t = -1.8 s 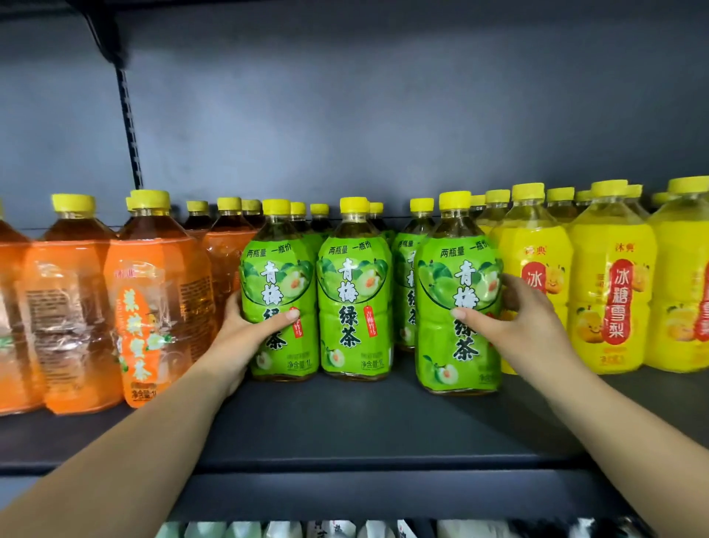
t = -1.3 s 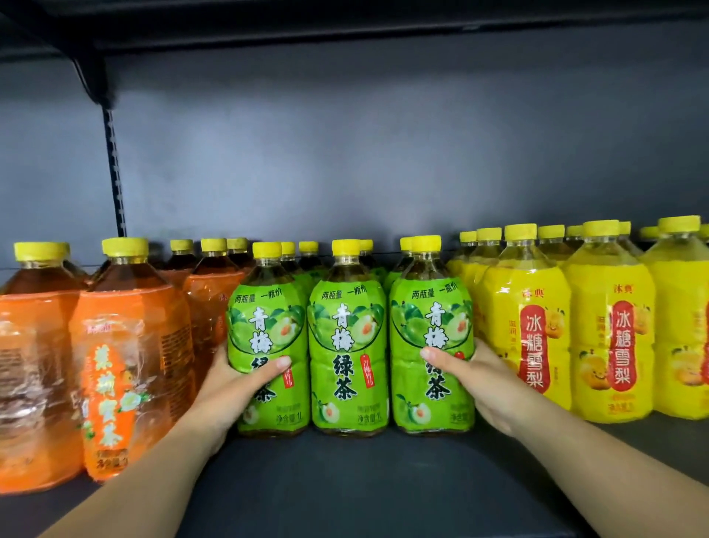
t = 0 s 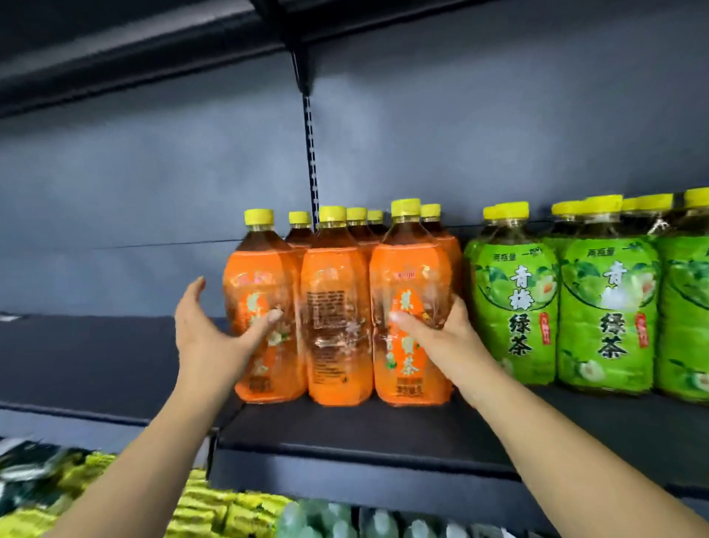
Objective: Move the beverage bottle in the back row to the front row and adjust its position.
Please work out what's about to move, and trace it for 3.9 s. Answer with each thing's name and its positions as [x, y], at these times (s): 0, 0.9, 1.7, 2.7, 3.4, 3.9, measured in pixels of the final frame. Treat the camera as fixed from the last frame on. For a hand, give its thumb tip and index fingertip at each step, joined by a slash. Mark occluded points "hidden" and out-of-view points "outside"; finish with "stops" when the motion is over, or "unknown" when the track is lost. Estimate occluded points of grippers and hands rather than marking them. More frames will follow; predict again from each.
orange jasmine tea bottle: [264, 316] [200, 314] [295, 267] stops
orange jasmine tea bottle: [411, 313] [336, 311] [418, 314] hidden hidden hidden
orange jasmine tea bottle: hidden hidden [307, 244] [315, 287] [319, 292] [328, 294]
orange jasmine tea bottle: hidden hidden [324, 236] [344, 251] [357, 250] [357, 262]
left hand: [275, 309]/[200, 274] [218, 295]/[175, 267] [250, 175]/[256, 195] [306, 213]/[322, 215] [314, 228]/[324, 226] [323, 223]/[330, 219]
right hand: [384, 311]/[438, 282] [321, 308]/[376, 283] [366, 173]/[384, 171] [355, 226]/[349, 221] [367, 226]/[366, 226] [373, 225]/[360, 222]

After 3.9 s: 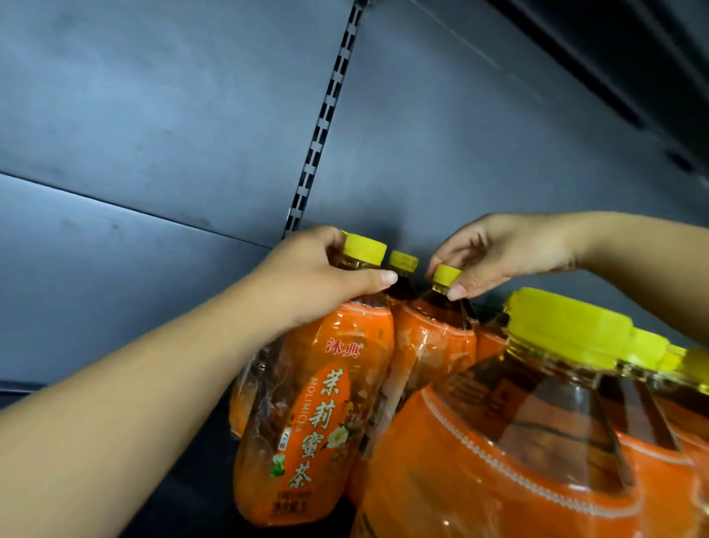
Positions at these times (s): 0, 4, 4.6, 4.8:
orange jasmine tea bottle: [515, 460] outside [357, 466] [355, 456]
orange jasmine tea bottle: hidden outside [536, 455] [530, 449]
orange jasmine tea bottle: [316, 388] [425, 333] stops
orange jasmine tea bottle: [427, 361] [443, 322] stops
left hand: [410, 279]/[378, 258] outside/[610, 433] [477, 527]/[324, 332] [472, 499]/[324, 330]
right hand: [447, 296]/[423, 281] outside [588, 488]/[584, 397] [570, 485]/[566, 399]

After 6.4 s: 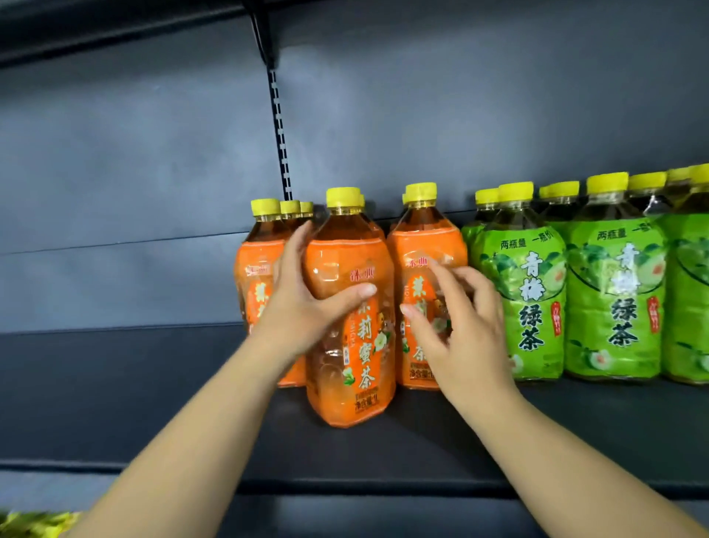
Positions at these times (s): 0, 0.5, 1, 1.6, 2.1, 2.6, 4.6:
orange jasmine tea bottle: [349, 316] [355, 316] [354, 309] [368, 306] stops
orange jasmine tea bottle: [401, 228] [401, 228] [401, 228] [401, 228] [403, 225] [405, 176] [411, 232]
left hand: [385, 285]/[322, 219] [346, 335]/[284, 271] [336, 324]/[248, 268] [334, 285]/[250, 223] [371, 178]/[366, 189] [392, 141]/[389, 153] unknown
right hand: [402, 297]/[430, 256] [355, 347]/[382, 322] [418, 295]/[456, 254] [385, 239]/[437, 171] [407, 211]/[396, 203] [405, 121]/[407, 122] [387, 195]/[416, 204]

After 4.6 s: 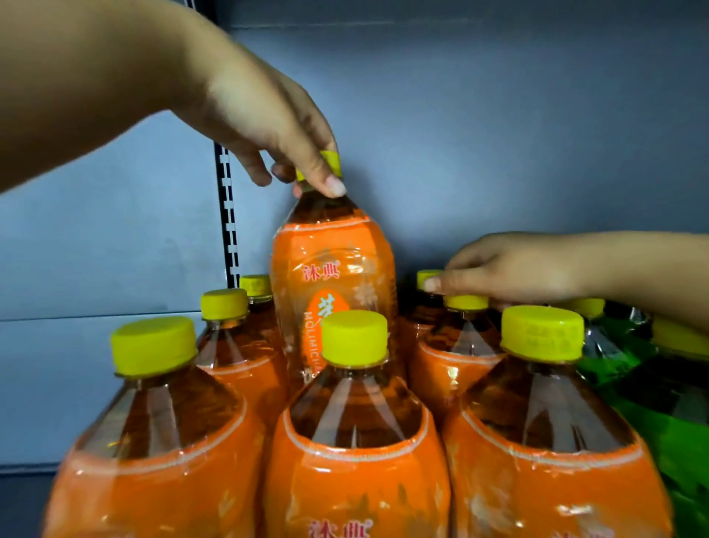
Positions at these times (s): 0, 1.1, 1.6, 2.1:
orange jasmine tea bottle: [155, 466] [155, 466] [155, 466] outside
orange jasmine tea bottle: [554, 455] [554, 455] [554, 455] [525, 514]
orange jasmine tea bottle: [238, 361] [238, 361] [229, 391] [216, 439]
orange jasmine tea bottle: [456, 361] [456, 359] [455, 376] [455, 376]
right hand: [411, 286]/[460, 305] [427, 314]/[440, 310] [480, 368]/[470, 287] outside/[499, 473]

